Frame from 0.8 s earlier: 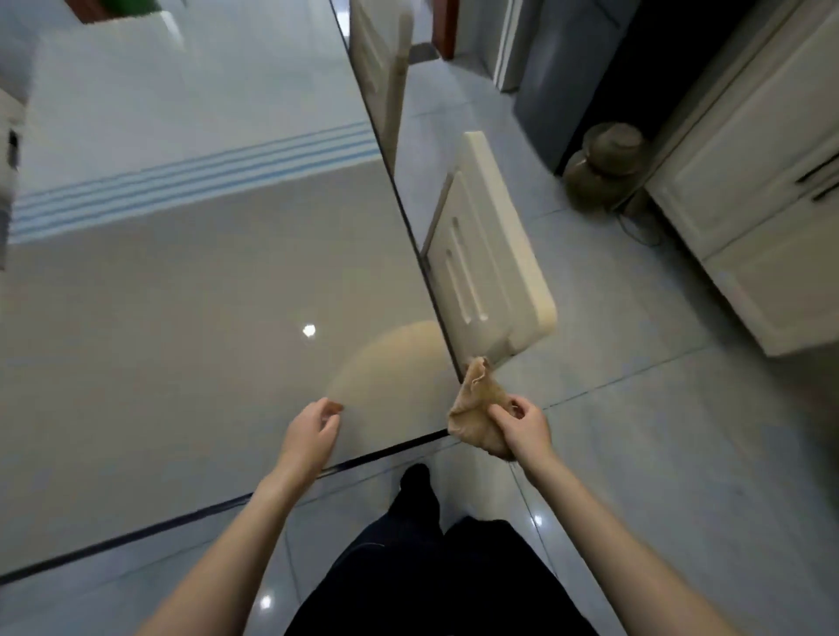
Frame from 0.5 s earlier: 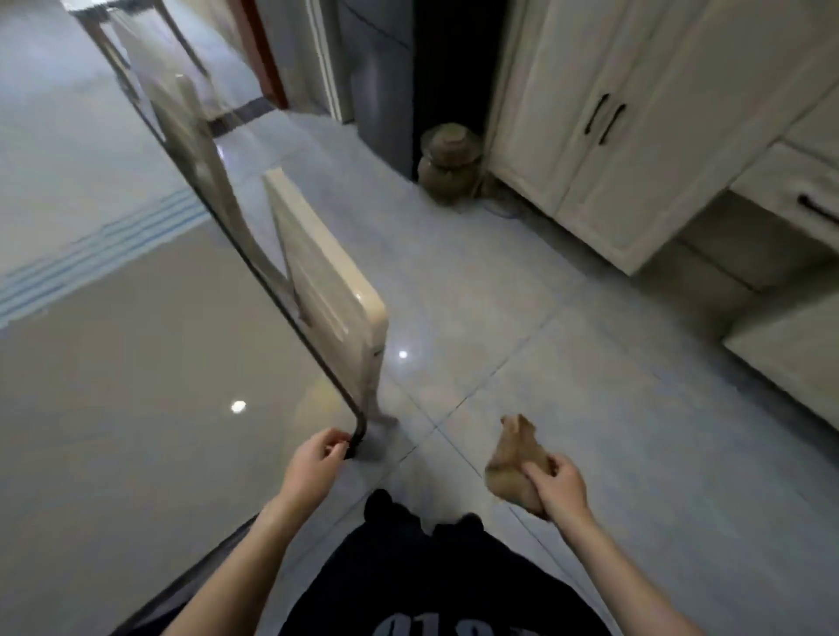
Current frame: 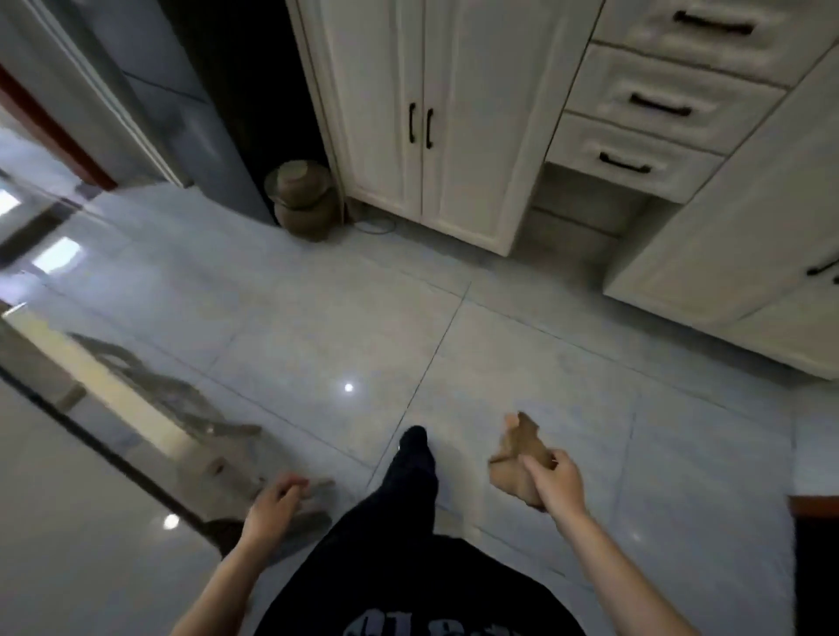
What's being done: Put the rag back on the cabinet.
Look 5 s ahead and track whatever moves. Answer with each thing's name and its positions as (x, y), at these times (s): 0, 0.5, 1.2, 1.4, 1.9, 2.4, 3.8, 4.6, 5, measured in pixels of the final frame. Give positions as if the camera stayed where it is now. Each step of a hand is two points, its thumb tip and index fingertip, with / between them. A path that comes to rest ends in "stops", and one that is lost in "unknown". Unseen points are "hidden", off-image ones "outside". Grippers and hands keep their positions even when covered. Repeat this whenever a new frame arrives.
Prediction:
brown rag: (519, 462) (556, 323) (621, 159) (645, 47) outside outside outside outside outside
left hand: (297, 491)/(310, 490) (358, 287)/(367, 287) (501, 135)/(507, 137) (547, 46)/(556, 45) outside outside outside outside outside
right hand: (520, 460)/(532, 461) (560, 320)/(569, 328) (624, 162)/(633, 159) (647, 53)/(657, 40) outside outside outside outside outside

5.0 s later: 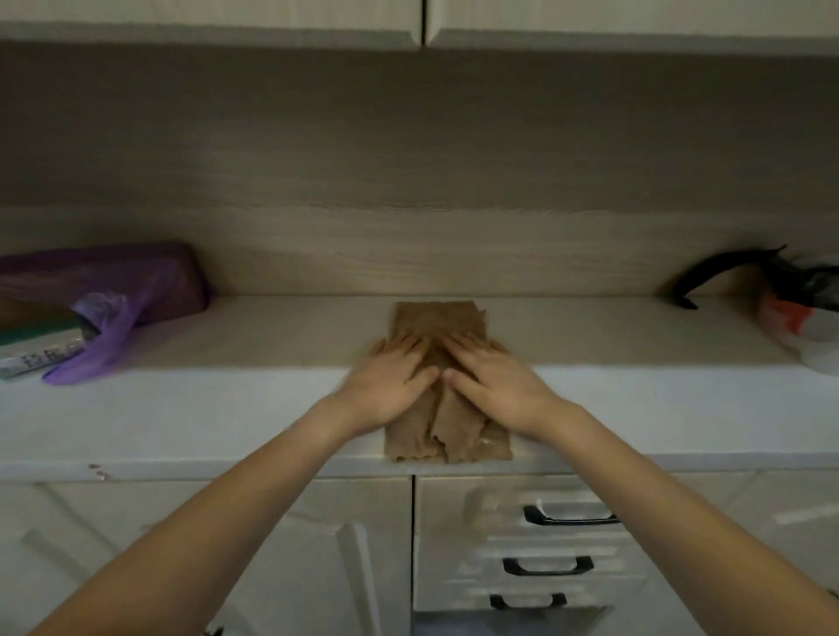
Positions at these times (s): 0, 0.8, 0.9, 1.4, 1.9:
brown rag: (443, 383) (437, 370) (440, 382) (435, 356) (431, 336)
left hand: (434, 366)/(425, 333) (409, 414)/(396, 429) (407, 393)/(377, 421) (398, 309)/(392, 317) (419, 350)/(414, 321)
right hand: (439, 373)/(445, 337) (491, 415)/(481, 422) (493, 399)/(494, 422) (459, 311)/(466, 323) (446, 346)/(443, 317)

